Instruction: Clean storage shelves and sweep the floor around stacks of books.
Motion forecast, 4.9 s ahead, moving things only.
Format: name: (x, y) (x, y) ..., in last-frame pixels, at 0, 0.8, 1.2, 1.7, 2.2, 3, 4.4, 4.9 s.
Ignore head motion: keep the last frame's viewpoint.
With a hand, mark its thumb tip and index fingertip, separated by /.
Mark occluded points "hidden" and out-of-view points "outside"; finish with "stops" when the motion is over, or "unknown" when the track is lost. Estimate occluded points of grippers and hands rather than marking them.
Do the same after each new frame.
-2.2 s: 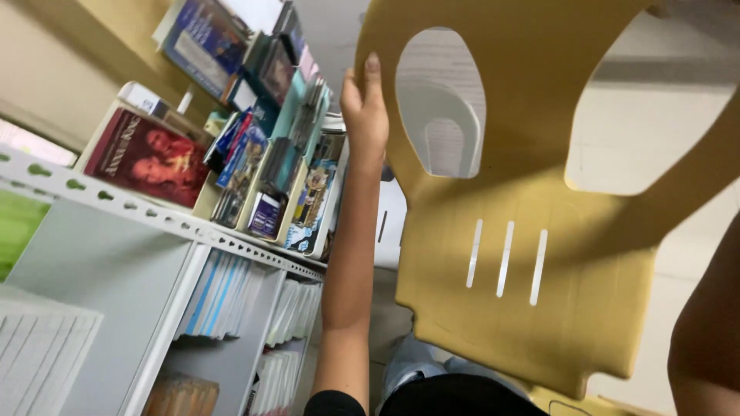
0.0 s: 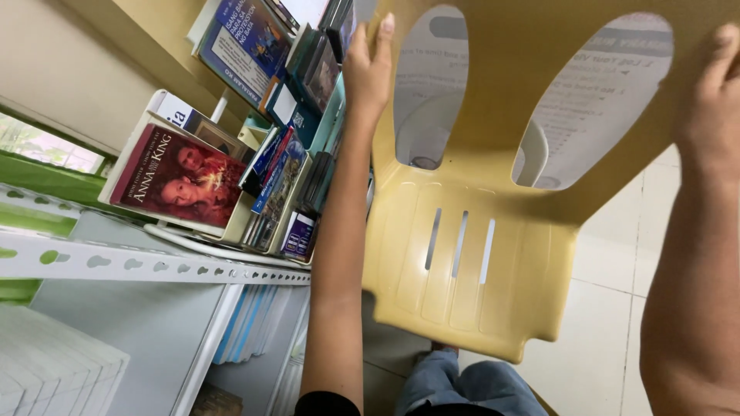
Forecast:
yellow plastic chair: (474, 191) (465, 176) (459, 179) (455, 176) (456, 178) (393, 241) stops
left hand: (389, 28)/(384, 29) (409, 90)/(402, 96) (405, 94)/(397, 105) (399, 94)/(393, 108) (424, 140)/(402, 128) outside unknown
right hand: (738, 52)/(709, 63) (561, 102)/(563, 113) (547, 105)/(554, 114) (539, 114)/(549, 114) (537, 140)/(553, 128) (274, 400)/(264, 396) unknown

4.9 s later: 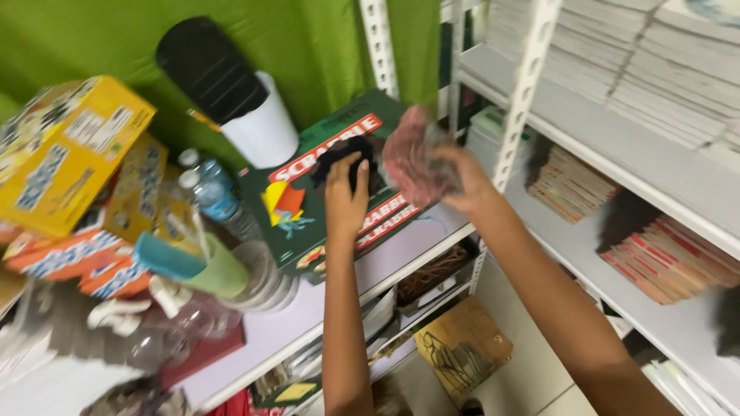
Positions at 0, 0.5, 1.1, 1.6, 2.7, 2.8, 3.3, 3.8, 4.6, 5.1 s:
gray and pink cleaning rag: (419, 158) (559, 224) outside outside (670, 129) (649, 120) (671, 131) outside outside outside
left hand: (362, 165)/(356, 156) (550, 211)/(546, 211) (731, 223)/(732, 219) outside (625, 151)/(613, 126) (622, 155)/(609, 126) (632, 162)/(606, 126) (669, 154)/(638, 130) outside outside
right hand: (439, 139)/(416, 133) (567, 205)/(546, 213) outside outside (628, 147)/(637, 126) (612, 136)/(618, 117) (631, 149)/(634, 130) outside outside outside

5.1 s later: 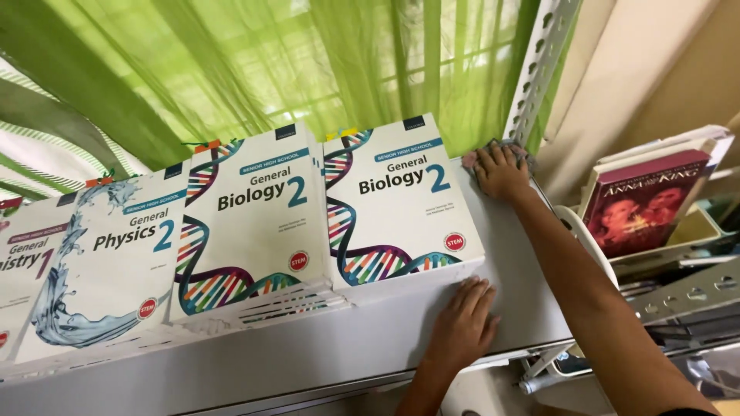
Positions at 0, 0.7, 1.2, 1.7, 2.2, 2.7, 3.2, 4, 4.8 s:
gray and pink cleaning rag: (499, 158) (548, 241) (557, 297) (506, 250) (484, 192) (470, 168) (512, 250) outside outside
left hand: (496, 314)/(491, 287) (496, 311)/(496, 294) (483, 316)/(481, 298) (483, 295)/(484, 265) (493, 297)/(481, 264) (492, 292)/(480, 261) (505, 306)/(500, 296) outside outside
right hand: (476, 168)/(480, 147) (525, 248)/(542, 223) (521, 311)/(530, 282) (475, 279)/(471, 246) (456, 210)/(453, 187) (441, 181)/(441, 158) (483, 270)/(480, 238) outside outside

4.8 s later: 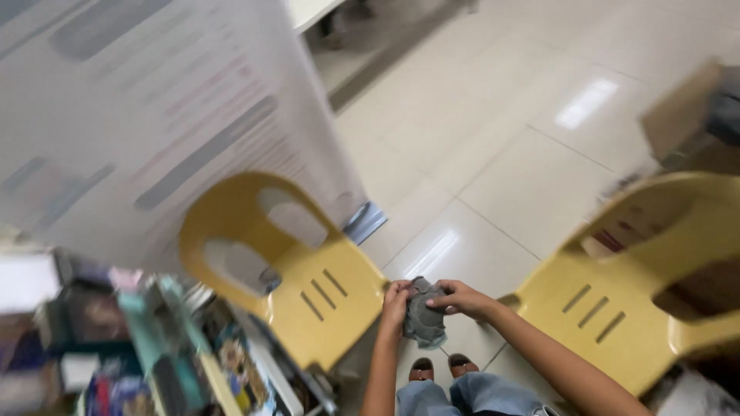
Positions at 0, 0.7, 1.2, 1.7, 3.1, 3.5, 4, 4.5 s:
yellow plastic chair: (636, 289) (636, 289) (636, 289) (636, 289) (646, 289) (647, 285) (628, 285) (576, 262)
gray and pink cleaning rag: (423, 312) outside outside hidden hidden hidden hidden hidden
left hand: (410, 287)/(412, 282) (660, 387)/(658, 379) outside unknown
right hand: (429, 299)/(428, 292) outside unknown

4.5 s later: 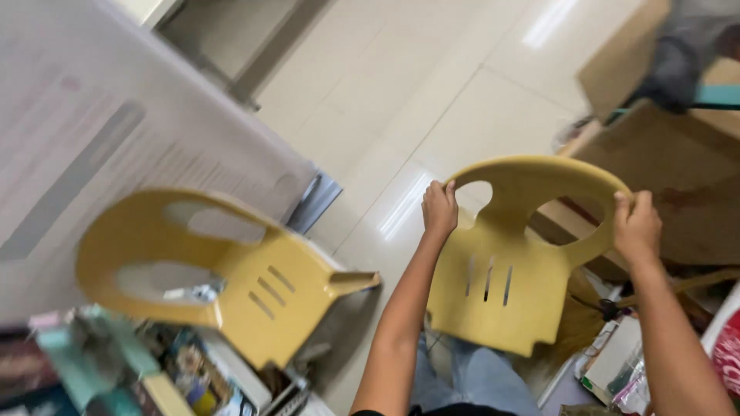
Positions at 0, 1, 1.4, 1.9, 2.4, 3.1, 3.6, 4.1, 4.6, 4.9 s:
yellow plastic chair: (503, 243) (352, 182) (339, 172) stops
small blue square card: hidden hidden hidden hidden hidden (340, 302) (340, 302) (340, 302) (340, 302) (351, 290)
left hand: (453, 184)/(443, 192) (246, 179)/(254, 187) (227, 158)/(236, 168) (226, 149)/(234, 160) (303, 205)/(282, 206) (358, 328)/(341, 306) (355, 334)/(342, 316) (364, 304)/(359, 292) (371, 294)/(369, 288) (370, 285)/(366, 278)
right hand: (619, 195)/(628, 207) (318, 85)/(335, 85) (294, 82)/(305, 67) (309, 114)/(309, 82) (351, 204)/(353, 187) (388, 316)/(389, 291) (382, 317)/(382, 294) (373, 287)/(370, 269) stops

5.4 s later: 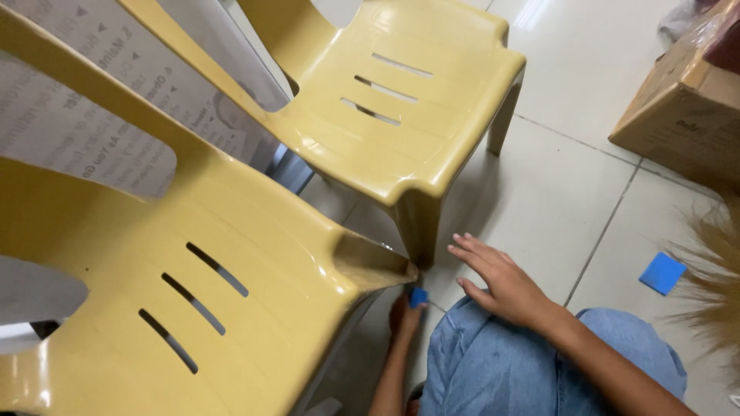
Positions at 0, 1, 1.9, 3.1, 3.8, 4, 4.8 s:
soft grass broom: (717, 277) (717, 277) (717, 277) (717, 277) (717, 277) (717, 277) outside
left hand: (417, 296)/(407, 292) outside unknown
right hand: (459, 284)/(449, 248) outside unknown

